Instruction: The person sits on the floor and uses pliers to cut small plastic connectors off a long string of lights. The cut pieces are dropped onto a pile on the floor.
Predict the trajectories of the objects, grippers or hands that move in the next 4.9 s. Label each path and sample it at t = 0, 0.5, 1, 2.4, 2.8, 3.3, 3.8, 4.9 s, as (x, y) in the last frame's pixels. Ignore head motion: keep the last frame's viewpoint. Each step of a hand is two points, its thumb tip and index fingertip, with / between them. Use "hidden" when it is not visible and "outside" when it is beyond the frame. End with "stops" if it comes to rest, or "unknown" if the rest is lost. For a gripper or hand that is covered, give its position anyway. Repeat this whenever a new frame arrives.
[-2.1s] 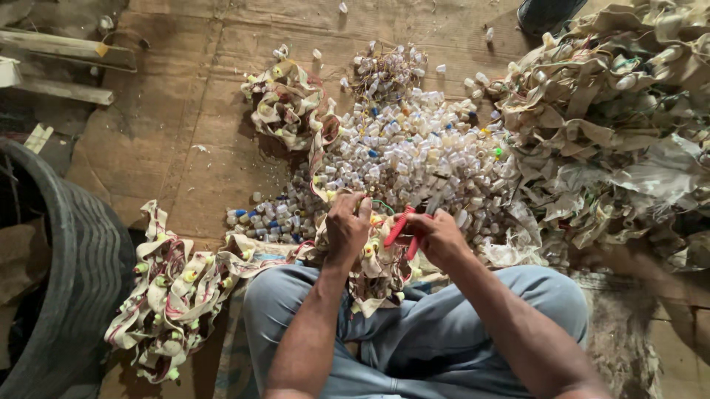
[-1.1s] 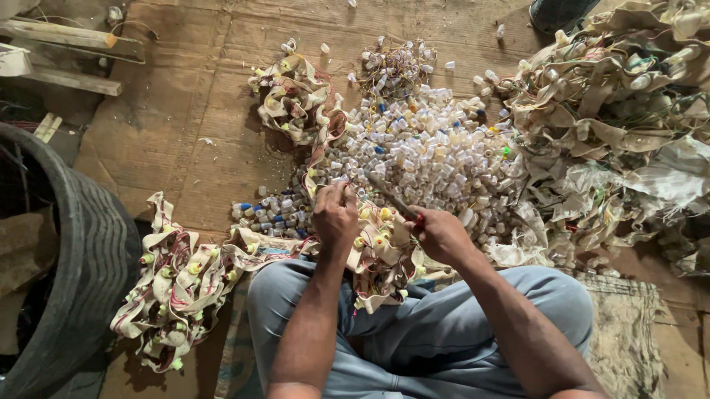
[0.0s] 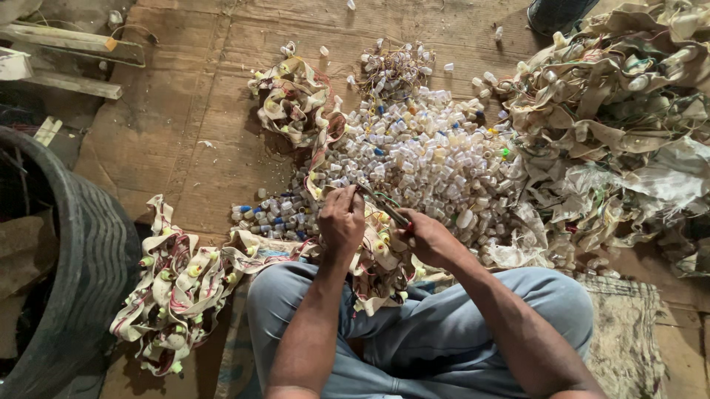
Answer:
red-handled pliers: (390, 211) (405, 199) (408, 193) (401, 180) (414, 181) (415, 190) (411, 202) (393, 212)
left hand: (355, 194)/(351, 184) (335, 189)/(339, 186) (364, 199)/(363, 204) (387, 214)/(378, 202) (383, 213)/(386, 200) (362, 194)/(359, 191) (345, 191)/(343, 186) (354, 195)/(351, 186)
right hand: (404, 220)/(392, 216) (402, 207)/(402, 225) (403, 206)/(407, 213) (396, 201)/(401, 178) (399, 196)/(409, 180) (407, 200)/(409, 183) (400, 220)/(395, 225) (412, 232)/(405, 219)

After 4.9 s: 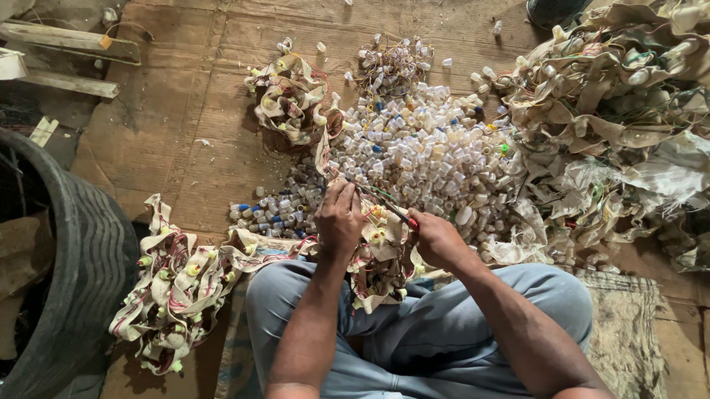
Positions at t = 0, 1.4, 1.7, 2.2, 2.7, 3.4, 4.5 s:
red-handled pliers: (394, 209) (415, 181) (408, 158) (394, 164) (407, 163) (401, 176) (386, 205)
left hand: (355, 193)/(351, 184) (329, 203)/(317, 181) (351, 211)/(348, 182) (376, 209)/(371, 174) (385, 212)/(376, 201) (358, 190)/(355, 186) (351, 189)/(350, 182)
right hand: (412, 230)/(406, 217) (413, 206)/(408, 199) (388, 189)/(394, 180) (387, 192)/(390, 175) (392, 188)/(401, 175) (405, 200)/(407, 178) (400, 224)/(402, 213)

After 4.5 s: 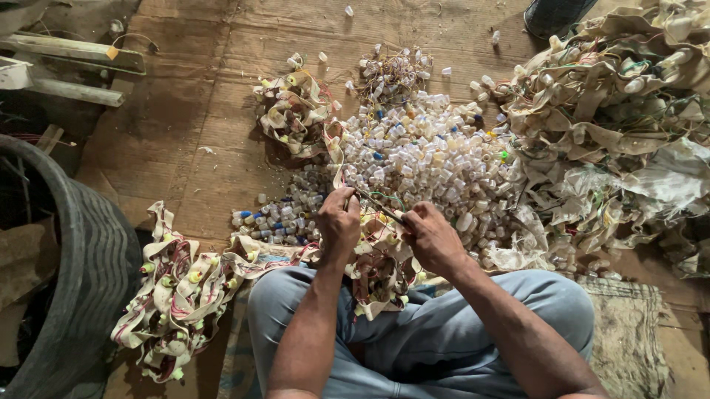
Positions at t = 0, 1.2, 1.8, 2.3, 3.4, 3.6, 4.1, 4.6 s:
red-handled pliers: (387, 212) (413, 196) (400, 182) (371, 168) (522, 176) (519, 177) (505, 179) (514, 186)
string of lights on beige fabric strip: (379, 255) (376, 254) (377, 258) (369, 253) (330, 215) (220, 231) (345, 253) (351, 247)
left hand: (352, 197)/(351, 190) (345, 205)/(335, 197) (358, 215)/(356, 212) (345, 212)/(336, 204) (294, 248)/(272, 204) (141, 300)/(125, 240) (374, 283)/(345, 267) (347, 256)/(337, 242)
right hand: (401, 231)/(404, 220) (409, 210)/(409, 216) (384, 203)/(389, 191) (364, 185)/(369, 180) (486, 178)/(494, 174) (482, 176)/(491, 171) (468, 184)/(479, 177) (473, 184)/(482, 178)

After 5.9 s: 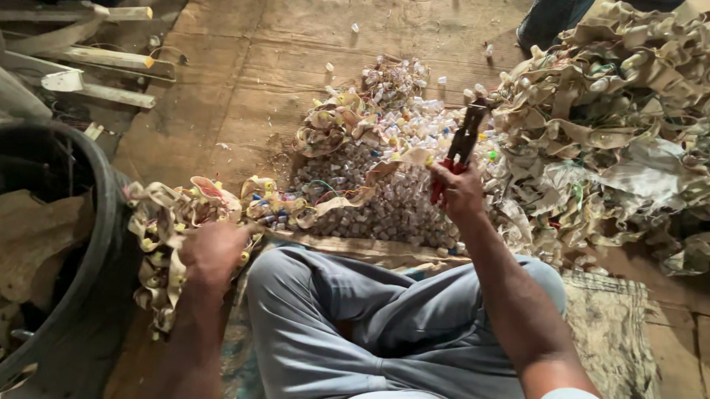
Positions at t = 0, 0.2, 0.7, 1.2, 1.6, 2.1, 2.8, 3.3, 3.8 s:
red-handled pliers: (460, 150) (430, 146) (392, 172) (394, 197) stops
string of lights on beige fabric strip: (266, 211) (332, 186) (345, 179) (359, 183) (360, 182) (374, 187) (370, 180) stops
left hand: (252, 228)/(237, 236) (363, 191)/(356, 168) (355, 176)/(352, 171) (378, 184)/(372, 182) (375, 183)/(370, 181) (385, 201)/(386, 189) (374, 185)/(384, 184) (381, 184)/(384, 189) (382, 187)/(380, 194)
right hand: (434, 166)/(442, 163) (414, 175)/(423, 166) (408, 205)/(407, 186) (398, 173)/(394, 186) (393, 175)/(391, 177) (399, 173)/(391, 176) (382, 203)/(371, 172) (393, 180)/(392, 190) (390, 182)/(388, 177)

